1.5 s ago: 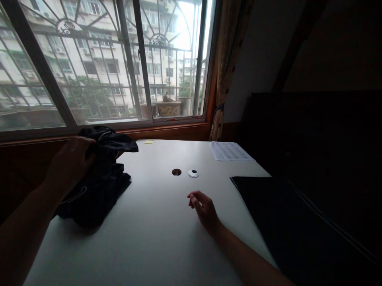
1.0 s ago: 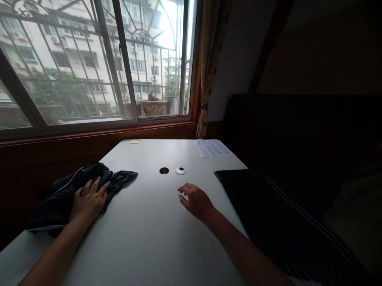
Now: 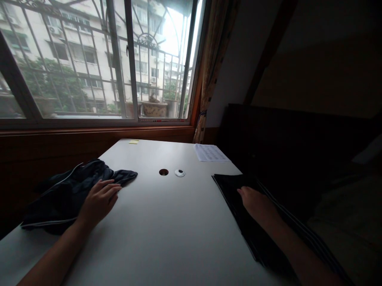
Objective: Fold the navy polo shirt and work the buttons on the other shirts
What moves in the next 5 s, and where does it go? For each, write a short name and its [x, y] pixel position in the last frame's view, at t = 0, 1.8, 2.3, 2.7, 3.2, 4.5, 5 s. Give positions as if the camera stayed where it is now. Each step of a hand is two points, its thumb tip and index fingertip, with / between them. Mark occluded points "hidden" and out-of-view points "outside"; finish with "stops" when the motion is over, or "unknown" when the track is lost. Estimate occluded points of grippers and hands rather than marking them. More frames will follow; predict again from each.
black collared shirt: [257, 222] [184, 216] [173, 208] [172, 221] [163, 219] [163, 216] [163, 212]
left hand: [118, 194]/[122, 189] [129, 174]/[128, 172] [126, 226]/[132, 215] [120, 232]/[128, 233] [147, 176]/[152, 173] [139, 204]/[143, 206] [157, 193]/[158, 195]
right hand: [238, 191]/[240, 198] [244, 175]/[245, 180] [198, 237]/[190, 218] [192, 269]/[188, 256] [171, 214]/[170, 218] [170, 199]/[166, 199] [167, 196]/[164, 196]

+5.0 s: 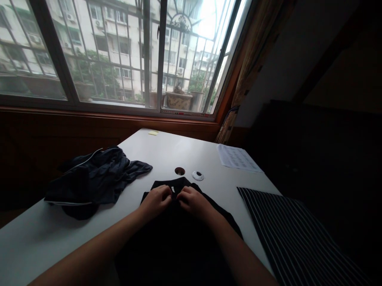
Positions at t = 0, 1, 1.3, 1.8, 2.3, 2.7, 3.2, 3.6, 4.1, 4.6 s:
black collared shirt: [176, 238] [179, 228] [181, 227] [181, 228] [180, 228] [180, 229] [179, 229] [178, 228] [176, 229] [179, 226]
left hand: [171, 197]/[171, 199] [173, 202]/[172, 202] [176, 204]/[177, 201] [176, 199]/[176, 199] [177, 202]/[174, 203] [174, 200]/[172, 202] [171, 201]/[179, 194] [171, 203]/[178, 198] [162, 194]/[166, 192] [179, 209]/[177, 209]
right hand: [180, 202]/[177, 201] [181, 200]/[179, 196] [182, 197]/[182, 193] [181, 196]/[183, 192] [180, 196]/[182, 196] [180, 199]/[177, 195] [182, 196]/[179, 194] [194, 192]/[192, 192] [190, 201]/[180, 201] [184, 192]/[181, 193]

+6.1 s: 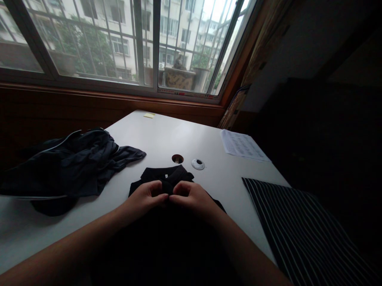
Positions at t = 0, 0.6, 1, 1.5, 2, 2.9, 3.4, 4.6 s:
left hand: [169, 196]/[162, 198] [169, 193]/[164, 196] [169, 193]/[166, 193] [170, 197]/[164, 198] [166, 200]/[172, 193] [164, 203]/[165, 206] [166, 206]/[167, 205] [166, 202]/[173, 193]
right hand: [171, 199]/[174, 197] [171, 195]/[175, 196] [176, 189]/[176, 185] [175, 197]/[168, 190] [185, 195]/[175, 192] [179, 200]/[173, 205] [177, 203]/[170, 200] [181, 201]/[176, 204]

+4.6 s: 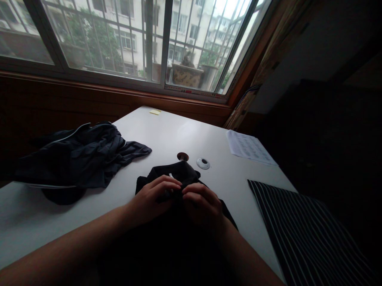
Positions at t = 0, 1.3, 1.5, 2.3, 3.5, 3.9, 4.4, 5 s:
left hand: [173, 198]/[180, 190] [170, 197]/[172, 195] [170, 197]/[176, 190] [169, 194]/[173, 191] [164, 189]/[175, 192] [170, 201]/[180, 198] [172, 202]/[176, 204] [173, 207]/[173, 208]
right hand: [188, 199]/[184, 201] [183, 198]/[178, 197] [184, 197]/[177, 197] [190, 189]/[185, 187] [197, 197]/[187, 192] [187, 196]/[181, 199] [187, 203]/[181, 203] [184, 200]/[184, 207]

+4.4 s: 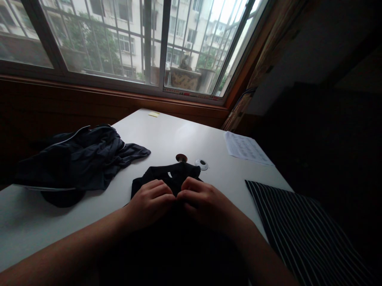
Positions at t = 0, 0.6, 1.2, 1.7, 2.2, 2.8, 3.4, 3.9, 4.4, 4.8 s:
left hand: [171, 202]/[175, 204] [172, 207]/[172, 208] [170, 207]/[176, 205] [170, 208]/[174, 208] [173, 205]/[171, 212] [169, 202]/[175, 198] [166, 199]/[173, 200] [166, 203]/[171, 204] [165, 205]/[170, 207] [163, 205]/[169, 206]
right hand: [186, 203]/[180, 203] [183, 201]/[183, 207] [183, 196]/[181, 200] [182, 197]/[178, 201] [183, 199]/[179, 203] [185, 196]/[178, 199] [183, 199]/[178, 200] stops

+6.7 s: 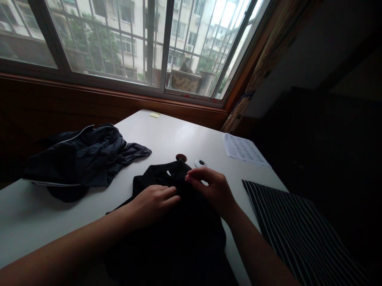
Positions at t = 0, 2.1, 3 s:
black collared shirt: [173, 228] [101, 158] [96, 143]
left hand: [173, 203]/[178, 202] [113, 141]/[101, 129] [112, 168]/[108, 147]
right hand: [190, 180]/[189, 175] [196, 193]/[188, 178] outside/[306, 277]

